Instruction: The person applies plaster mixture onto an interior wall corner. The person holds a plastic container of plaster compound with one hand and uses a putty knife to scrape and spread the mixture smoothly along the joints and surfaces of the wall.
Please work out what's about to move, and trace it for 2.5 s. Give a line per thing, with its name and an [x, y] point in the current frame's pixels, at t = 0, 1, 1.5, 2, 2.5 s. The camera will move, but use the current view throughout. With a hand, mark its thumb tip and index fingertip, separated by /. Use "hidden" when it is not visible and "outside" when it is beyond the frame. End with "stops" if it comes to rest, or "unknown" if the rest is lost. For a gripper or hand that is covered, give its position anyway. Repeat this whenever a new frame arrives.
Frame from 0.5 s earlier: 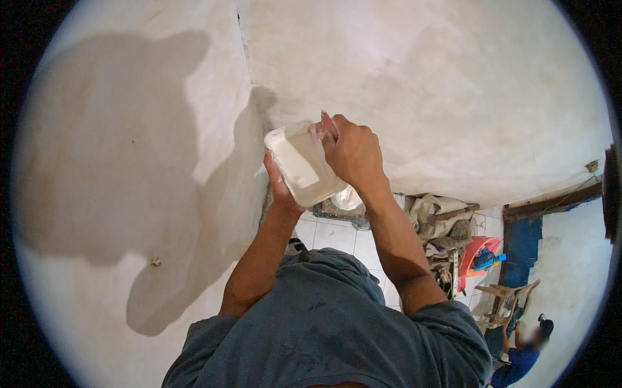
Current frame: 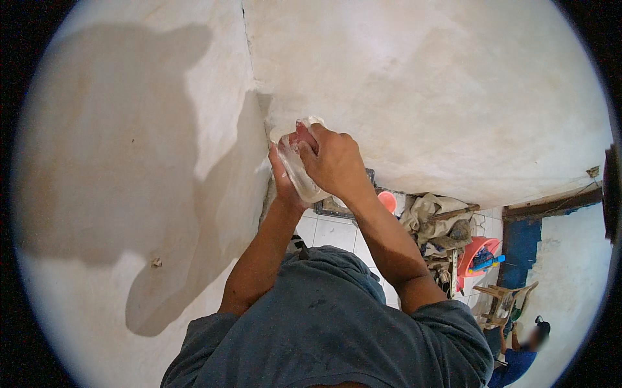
white plastic plaster container: [297, 165] [301, 164] [286, 150] [271, 169] [272, 232]
red putty knife: [301, 143] [307, 141] [327, 134] [324, 122] [291, 87]
left hand: [272, 144]/[305, 126] [263, 143]/[305, 126] [245, 135]/[285, 116] [227, 161]/[261, 138] [218, 234]/[253, 199]
right hand: [307, 144]/[314, 140] [316, 136]/[320, 142] [342, 126]/[338, 127] [338, 115]/[338, 120] [293, 97]/[293, 93]

